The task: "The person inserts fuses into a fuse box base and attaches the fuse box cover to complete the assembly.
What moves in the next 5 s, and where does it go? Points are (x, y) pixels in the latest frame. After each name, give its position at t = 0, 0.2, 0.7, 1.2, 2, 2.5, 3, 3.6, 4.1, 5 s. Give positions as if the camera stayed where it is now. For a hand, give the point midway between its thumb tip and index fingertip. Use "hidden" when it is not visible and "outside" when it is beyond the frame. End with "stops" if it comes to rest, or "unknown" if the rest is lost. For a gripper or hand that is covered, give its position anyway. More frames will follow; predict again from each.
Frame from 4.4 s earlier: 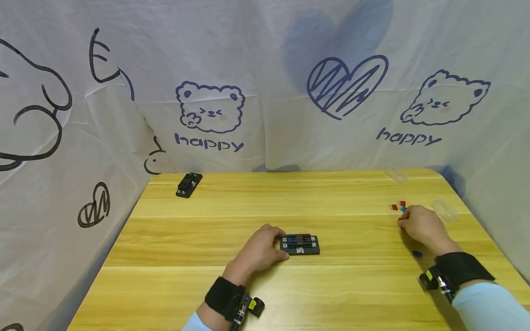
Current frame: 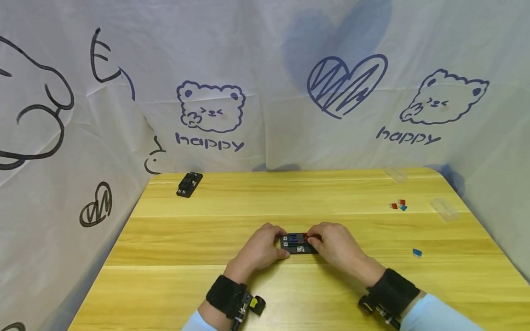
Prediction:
right hand: (304, 234) (303, 233) (303, 234) (302, 234) (302, 235) (302, 236) (303, 237) (302, 233) (303, 234) (402, 203)

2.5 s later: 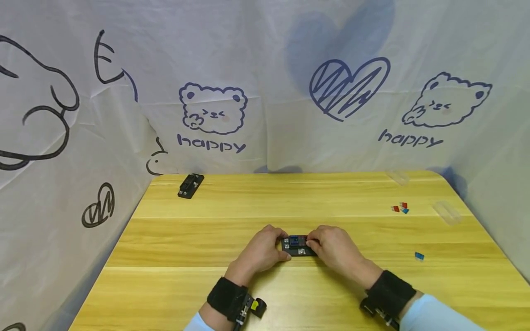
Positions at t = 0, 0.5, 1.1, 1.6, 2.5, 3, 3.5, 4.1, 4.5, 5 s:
clear plastic fuse box cover: (447, 212) (447, 212) (447, 212) (447, 212) (447, 212) (446, 211) (442, 211) (440, 211) (428, 208) (404, 207)
right hand: (303, 238) (304, 239) (303, 235) (304, 236) (404, 206) (442, 213) (439, 218) (434, 220) (420, 218) (400, 211)

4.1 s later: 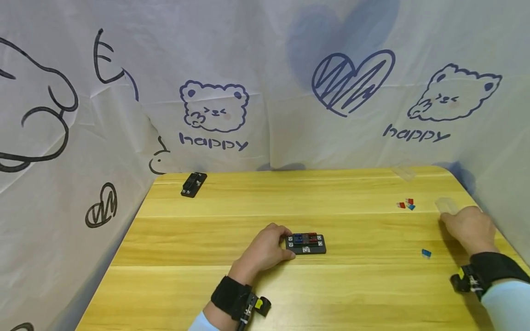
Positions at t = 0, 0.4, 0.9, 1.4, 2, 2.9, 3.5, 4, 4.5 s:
clear plastic fuse box cover: (447, 208) (435, 205) (410, 204) (379, 203) (341, 213) (310, 228) (305, 234) stops
right hand: (441, 217) (426, 215) (405, 208) (377, 207) (341, 216) (313, 226) (309, 229) stops

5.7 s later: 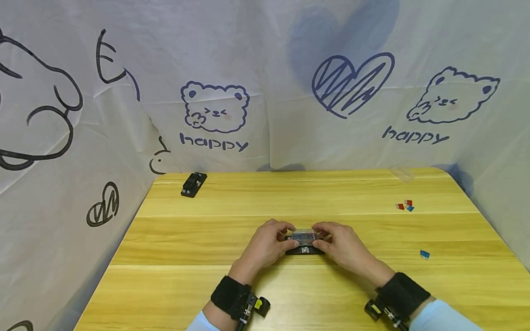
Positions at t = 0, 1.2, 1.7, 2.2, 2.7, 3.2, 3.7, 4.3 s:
black fuse box base: (305, 246) (305, 247) (304, 246) (298, 243) (266, 230) (259, 227) stops
clear plastic fuse box cover: (304, 237) (304, 239) (303, 240) (298, 237) (265, 224) (258, 220) stops
left hand: (294, 232) (294, 237) (290, 240) (284, 237) (256, 226) (250, 223) (229, 208) (189, 192)
right hand: (309, 232) (308, 233) (307, 234) (311, 233) (315, 234) (315, 234) (315, 234) (317, 243)

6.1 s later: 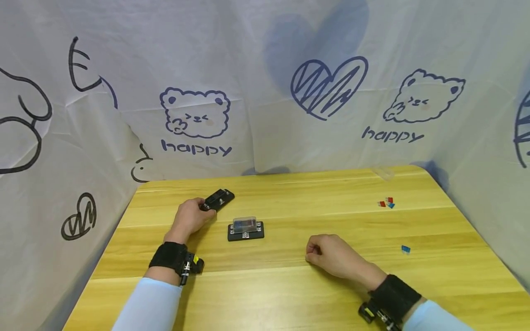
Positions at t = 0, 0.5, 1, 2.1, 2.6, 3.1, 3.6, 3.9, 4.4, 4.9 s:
black fuse box base: (217, 200) (221, 205) (228, 204) (300, 253) stops
blue blade fuse: (406, 249) (406, 249) (406, 249) (406, 249) (406, 249) (406, 249) (406, 249) (405, 249) (403, 248) (369, 241)
left hand: (211, 204) (215, 208) (221, 207) (285, 247) stops
right hand: (303, 251) (304, 251) (303, 250) (306, 247) (309, 249) (309, 250) (318, 243) (355, 238) (394, 243) (390, 244)

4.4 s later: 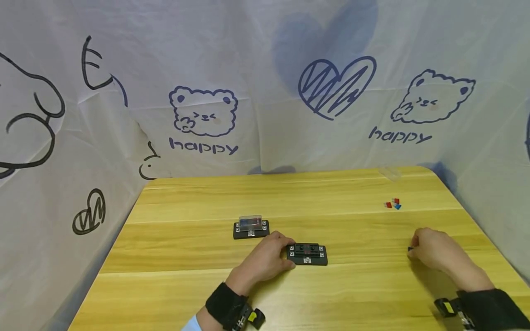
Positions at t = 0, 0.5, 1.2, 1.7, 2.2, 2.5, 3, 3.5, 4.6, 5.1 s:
blue blade fuse: (410, 249) (375, 242) (327, 231) (302, 240) (299, 244) stops
right hand: (400, 244) (396, 245) (323, 228) (299, 236) (296, 239) (295, 239) unknown

